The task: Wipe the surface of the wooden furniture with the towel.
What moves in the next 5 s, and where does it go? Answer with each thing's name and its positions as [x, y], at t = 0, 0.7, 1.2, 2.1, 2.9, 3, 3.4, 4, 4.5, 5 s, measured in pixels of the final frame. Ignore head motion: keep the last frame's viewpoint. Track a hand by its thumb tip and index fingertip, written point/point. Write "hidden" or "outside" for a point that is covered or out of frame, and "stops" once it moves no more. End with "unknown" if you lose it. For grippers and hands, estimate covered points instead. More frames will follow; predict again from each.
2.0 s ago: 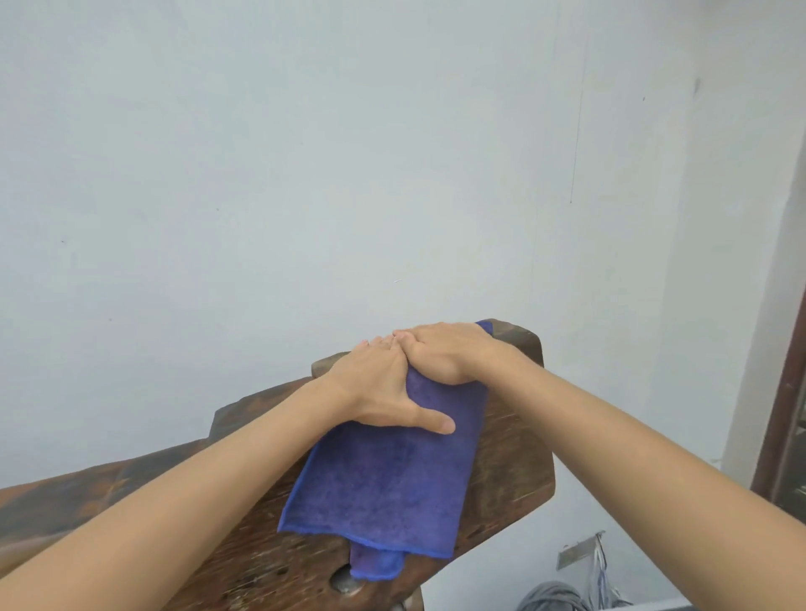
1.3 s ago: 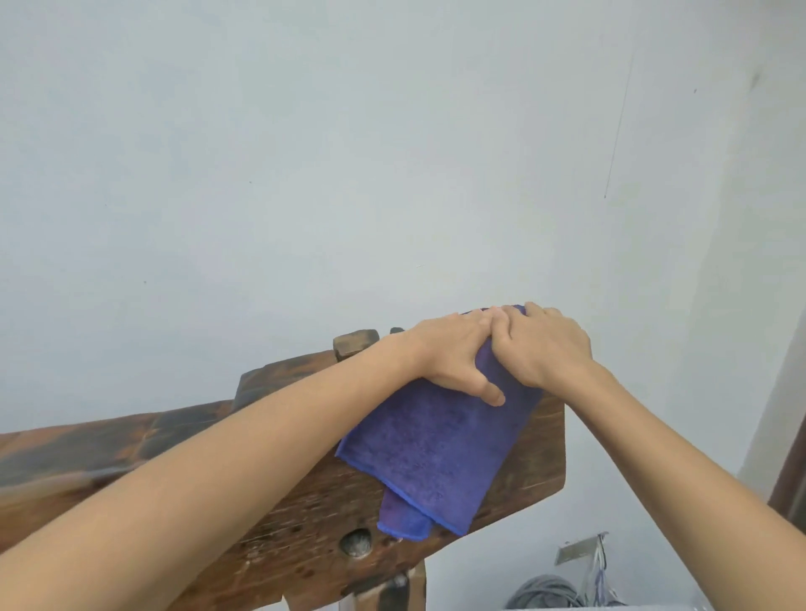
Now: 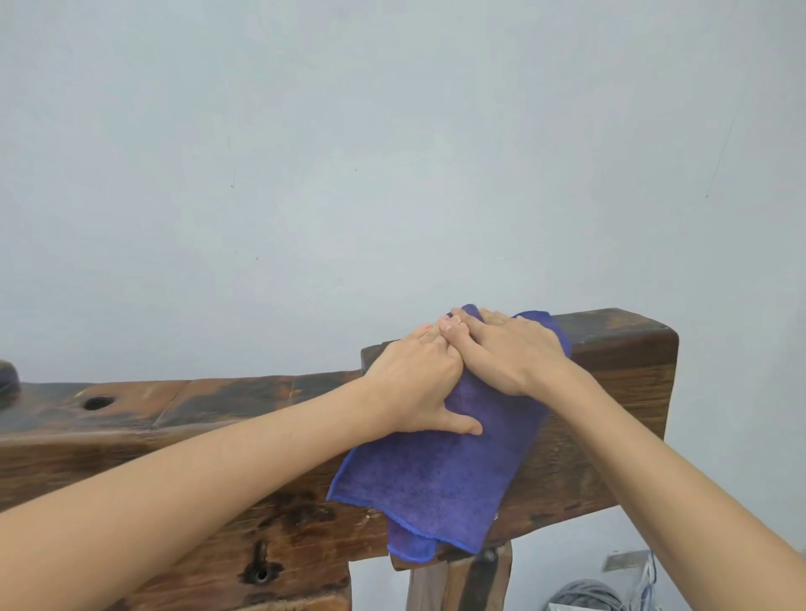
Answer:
purple towel: [447, 447] [472, 433] [535, 414] [473, 447] [391, 459] [374, 464] [335, 476] [226, 501] [128, 512] [31, 526]
left hand: [490, 422]/[469, 314] [534, 410]/[522, 329] [614, 389]/[607, 318] [525, 416]/[524, 341] [401, 467]/[397, 355] [377, 484]/[378, 346] [312, 500]/[335, 385] [216, 484]/[226, 374] [92, 485]/[114, 370] outside/[10, 345]
right hand: [449, 324]/[450, 308] [502, 302]/[485, 308] [588, 292]/[571, 304] [518, 323]/[515, 326] [373, 335]/[382, 328] [345, 345]/[366, 331] [292, 368]/[333, 361] [184, 362]/[229, 377] [120, 376]/[159, 383] [21, 385]/[47, 396]

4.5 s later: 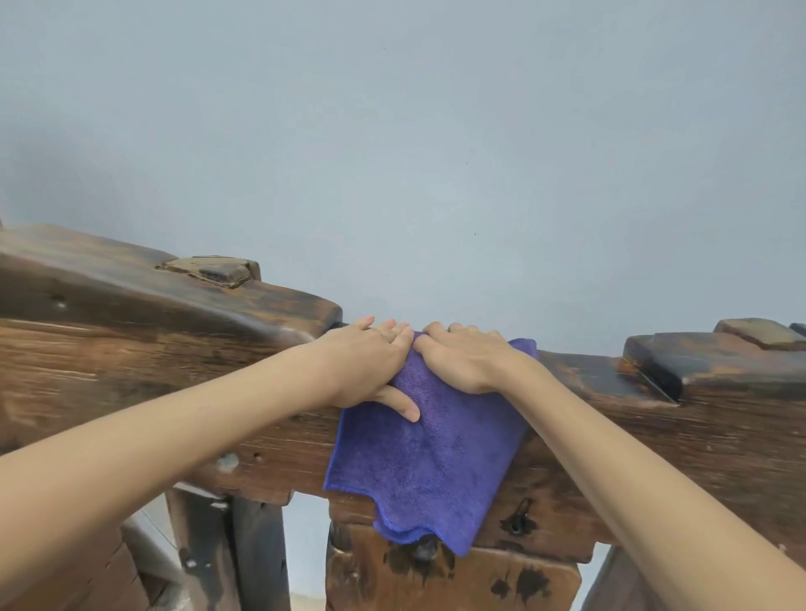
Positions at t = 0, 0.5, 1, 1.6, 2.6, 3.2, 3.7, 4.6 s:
purple towel: [428, 443] [364, 436] [302, 417] [233, 379] [130, 356] [113, 390] [70, 481] [82, 608]
left hand: [419, 416]/[410, 323] [354, 394]/[347, 294] [283, 360]/[266, 260] [152, 333]/[107, 231] [7, 285]/[8, 241] [11, 346]/[17, 361] [13, 383]/[81, 311] [94, 370]/[110, 361]
right hand: [421, 330]/[429, 340] [352, 325]/[354, 337] [279, 291]/[270, 284] [133, 259]/[145, 239] outside [13, 323]/outside [61, 397]/[96, 296] [24, 579]/[42, 560]

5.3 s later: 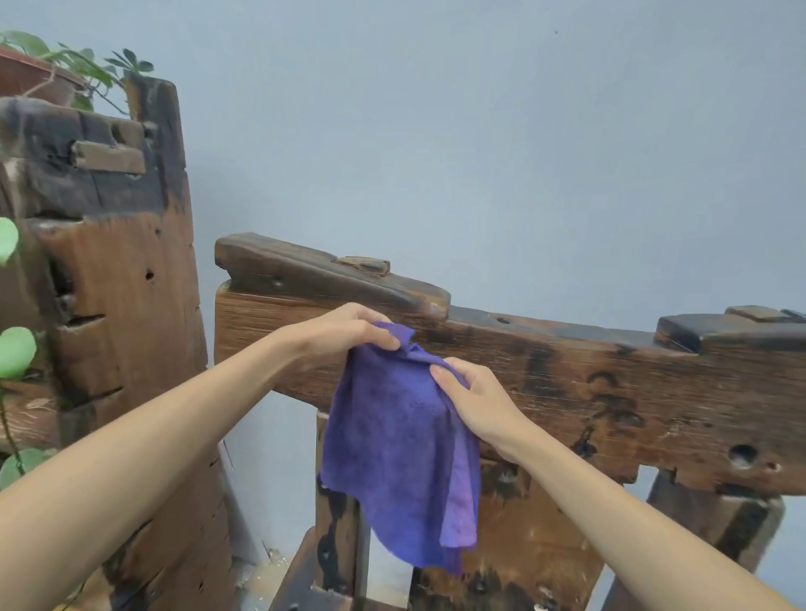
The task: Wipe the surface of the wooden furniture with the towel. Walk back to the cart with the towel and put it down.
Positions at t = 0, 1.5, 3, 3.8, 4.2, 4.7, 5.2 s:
purple towel: [403, 447] [494, 451] hidden hidden hidden hidden hidden
left hand: [392, 352]/[398, 356] [411, 336]/[410, 345] unknown
right hand: [432, 367]/[425, 382] [621, 389]/[621, 394] unknown

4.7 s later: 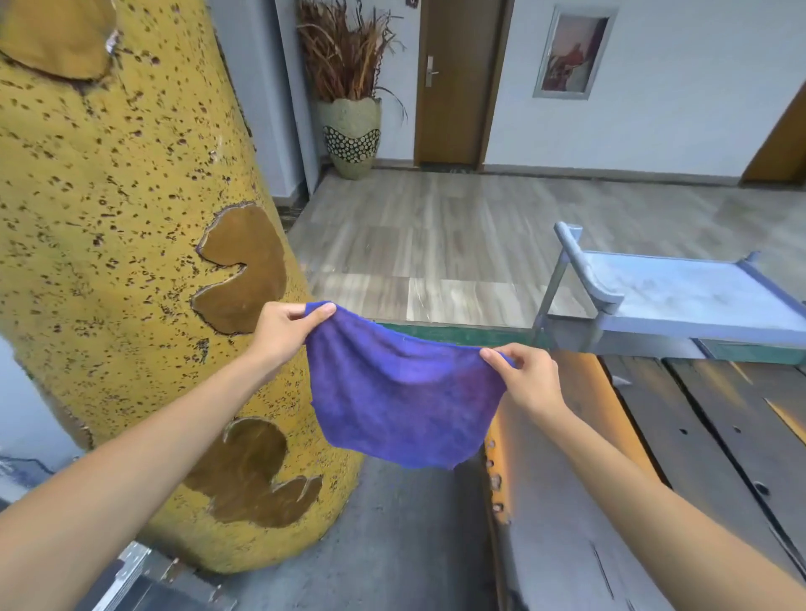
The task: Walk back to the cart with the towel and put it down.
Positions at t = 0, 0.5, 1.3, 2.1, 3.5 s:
purple towel: [401, 393] [423, 301] [442, 216] [499, 194] [654, 222]
left hand: [332, 306]/[327, 324] [368, 244]/[364, 242] [404, 190]/[407, 184] [477, 173]/[481, 173] [716, 220]/[718, 219]
right hand: [483, 353]/[485, 363] [488, 269]/[487, 279] [487, 206]/[487, 209] [537, 199]/[536, 200] [628, 225]/[630, 219]

